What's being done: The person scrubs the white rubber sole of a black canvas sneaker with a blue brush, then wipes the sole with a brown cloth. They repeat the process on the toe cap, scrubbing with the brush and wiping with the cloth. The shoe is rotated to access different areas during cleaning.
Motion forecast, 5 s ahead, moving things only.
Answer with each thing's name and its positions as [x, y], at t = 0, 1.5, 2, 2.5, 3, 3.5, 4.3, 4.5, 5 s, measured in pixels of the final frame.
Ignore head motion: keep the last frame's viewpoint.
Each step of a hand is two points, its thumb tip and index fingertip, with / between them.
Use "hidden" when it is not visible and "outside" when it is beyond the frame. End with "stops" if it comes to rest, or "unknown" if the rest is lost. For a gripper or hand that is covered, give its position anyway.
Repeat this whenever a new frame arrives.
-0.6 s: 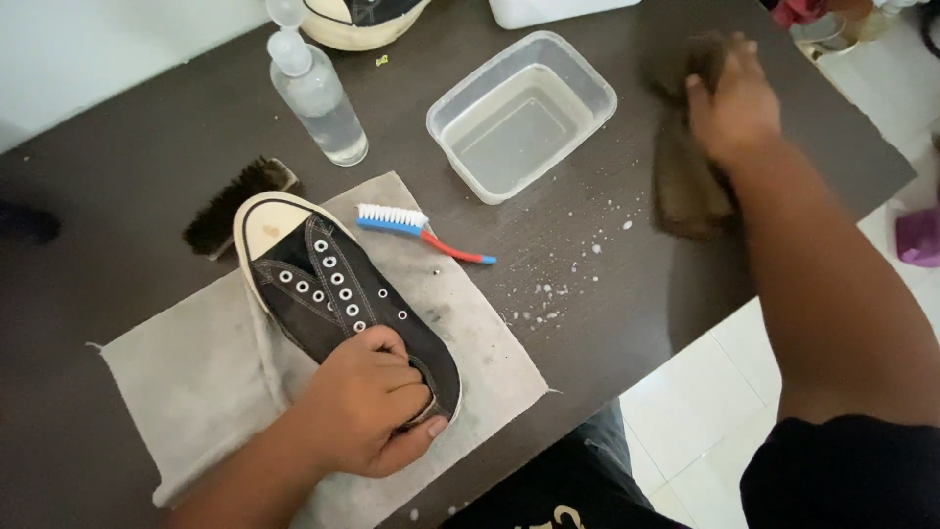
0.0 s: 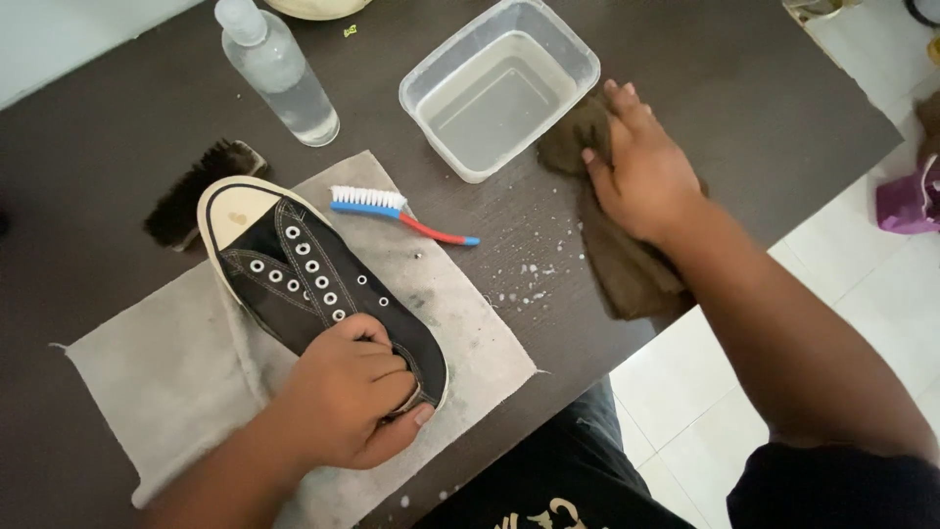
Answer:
brown cloth: [617, 220] [637, 344] outside [450, 454] [557, 388] [574, 235] [192, 356] [108, 382] [97, 387]
black canvas sneaker: [316, 287] [313, 295] [306, 310] [310, 316] [302, 309] [303, 299] [316, 325] [286, 300] [289, 299]
left hand: [427, 402]/[379, 409] [433, 409]/[389, 414] [424, 397]/[390, 395] [430, 401]/[393, 396] [427, 404]/[384, 405] [431, 407]/[393, 401] [429, 411]/[409, 396] [413, 420]/[386, 412] [412, 434]/[381, 405]
right hand: [590, 155]/[601, 98] [644, 345]/[604, 318] outside outside [549, 438]/[551, 392] [619, 178]/[609, 152] unknown

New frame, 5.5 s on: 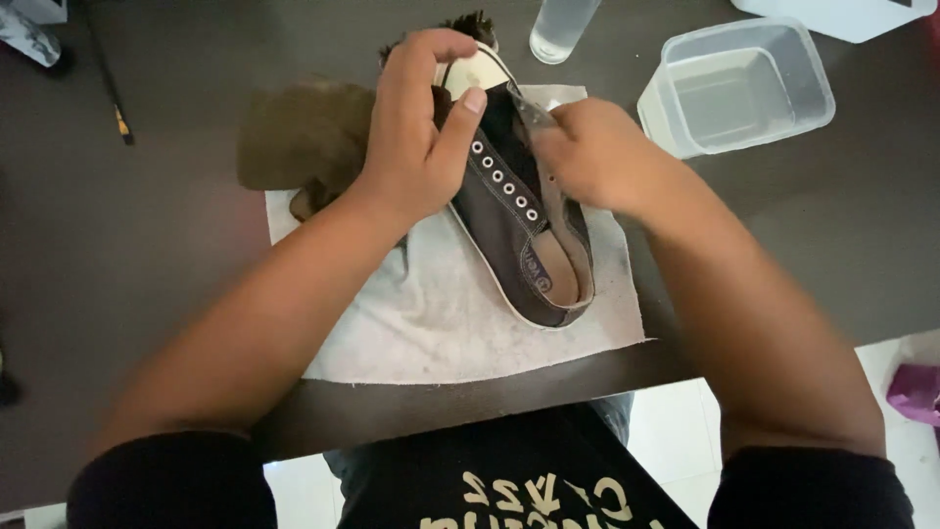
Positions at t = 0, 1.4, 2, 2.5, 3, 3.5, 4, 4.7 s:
black canvas sneaker: [517, 198] [567, 136] [539, 128] [521, 134] [541, 110] [537, 108] [496, 52] [511, 94]
left hand: [470, 91]/[474, 50] [504, 132]/[544, 103] [469, 121]/[526, 106] [450, 137]/[457, 153] [451, 151]/[484, 158] [469, 154]/[524, 150] [459, 154]/[495, 95] [495, 193]/[477, 107]
right hand: [546, 128]/[567, 167] [711, 170]/[623, 194] [592, 261]/[594, 171] [588, 270]/[596, 169] [616, 259]/[605, 186] [608, 256]/[604, 182] [673, 218]/[640, 129] [699, 178]/[685, 115]

